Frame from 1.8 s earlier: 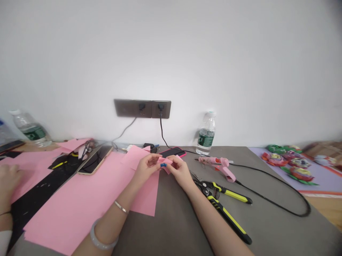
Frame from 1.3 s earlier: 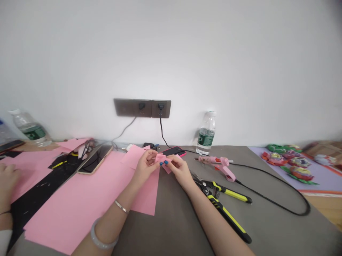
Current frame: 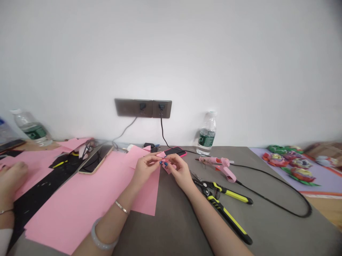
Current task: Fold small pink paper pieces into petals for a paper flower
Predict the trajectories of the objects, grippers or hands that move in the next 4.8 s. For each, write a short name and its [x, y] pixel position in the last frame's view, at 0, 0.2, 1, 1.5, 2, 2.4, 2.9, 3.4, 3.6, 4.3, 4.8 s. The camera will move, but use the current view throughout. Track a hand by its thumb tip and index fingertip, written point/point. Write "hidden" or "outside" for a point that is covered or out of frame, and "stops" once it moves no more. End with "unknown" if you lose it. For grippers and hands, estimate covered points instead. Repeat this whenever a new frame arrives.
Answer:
small folded pink paper piece: [162, 158] [163, 159] [161, 159] [163, 165] [165, 167] [164, 165] [162, 163] [164, 164] [163, 162] [144, 147] [160, 158]
left hand: [161, 162]/[163, 160] [161, 161]/[161, 160] [161, 159]/[161, 157] [162, 161]/[163, 160] [162, 163]/[163, 162] [162, 168]/[162, 169] [162, 161]/[161, 158] [165, 168]/[162, 161] [163, 163]/[158, 160] [143, 150]/[139, 151] [160, 159]/[155, 159]
right hand: [165, 162]/[165, 160] [166, 160]/[165, 159] [164, 162]/[167, 163] [165, 161]/[167, 159] [165, 161]/[167, 163] [165, 160]/[166, 163] [162, 163]/[167, 167] [166, 160]/[165, 164] [166, 159]/[163, 162] [169, 157]/[166, 156] [164, 160]/[164, 159]

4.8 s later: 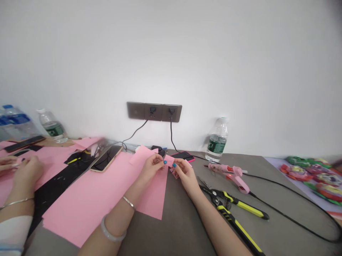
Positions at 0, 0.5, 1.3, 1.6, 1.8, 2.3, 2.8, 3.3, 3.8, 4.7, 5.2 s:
small folded pink paper piece: [169, 161] [174, 167] [172, 167] [173, 167] [172, 168] [172, 167] stops
left hand: [168, 162]/[163, 162] [175, 174]/[175, 164] [172, 168]/[172, 163] [173, 166]/[172, 166] [173, 165]/[172, 167] [173, 164]/[171, 167] [172, 164]/[169, 164] [171, 165]/[171, 166] [171, 165]/[169, 162] [172, 165]/[167, 163] [170, 164]/[169, 162]
right hand: [173, 163]/[172, 162] [176, 163]/[175, 161] [173, 164]/[173, 164] [174, 164]/[173, 164] [173, 163]/[173, 164] [174, 163]/[174, 163] [172, 165]/[173, 167] [171, 167]/[174, 169] [172, 165]/[173, 162] stops

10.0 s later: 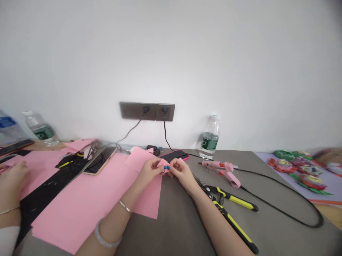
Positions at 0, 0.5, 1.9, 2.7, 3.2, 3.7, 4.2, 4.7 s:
small folded pink paper piece: [165, 166] [164, 165] [165, 162] [167, 161] [165, 163] [162, 165] [157, 155] [152, 153]
left hand: [167, 166]/[167, 166] [169, 167]/[165, 163] [159, 162]/[160, 161] [163, 160]/[165, 161] [164, 159]/[163, 165] [165, 162]/[160, 169] [155, 153]/[155, 158] [152, 152]/[150, 153]
right hand: [167, 166]/[171, 169] [168, 163]/[170, 168] [168, 162]/[172, 168] [171, 161]/[173, 165] [167, 164]/[169, 165] [165, 165]/[167, 166] [159, 155]/[162, 159] [154, 154]/[157, 154]

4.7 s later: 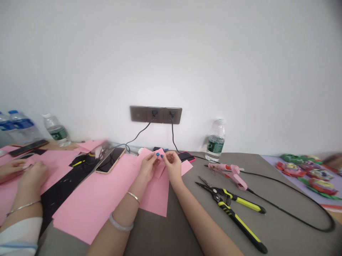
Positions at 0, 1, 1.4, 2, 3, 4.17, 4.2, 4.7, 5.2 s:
small folded pink paper piece: [160, 154] [136, 146] [164, 154] [171, 163] [172, 163] [168, 160] [168, 160] [168, 162] [171, 164]
left hand: [160, 153]/[158, 154] [139, 149]/[136, 147] [164, 156]/[160, 153] [172, 163]/[168, 168] [170, 163]/[168, 160] [169, 159]/[166, 157] [169, 159]/[166, 157] [168, 159]/[166, 157] [172, 162]/[172, 159]
right hand: [162, 154]/[165, 155] [170, 155]/[168, 161] [166, 155]/[166, 158] [173, 161]/[175, 166] [175, 161]/[177, 164] [173, 164]/[171, 164] [173, 164]/[171, 164] [172, 168]/[170, 166] [175, 163]/[176, 163]

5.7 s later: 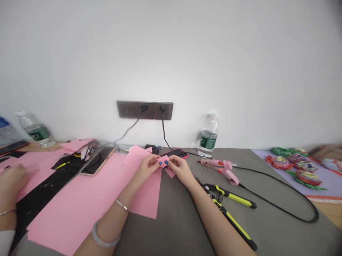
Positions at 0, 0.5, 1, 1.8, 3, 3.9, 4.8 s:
left hand: [164, 162]/[163, 161] [162, 163]/[162, 161] [161, 168]/[163, 170] [163, 163]/[158, 163] [162, 162]/[158, 161] [161, 159]/[160, 161] [159, 161]/[155, 159]

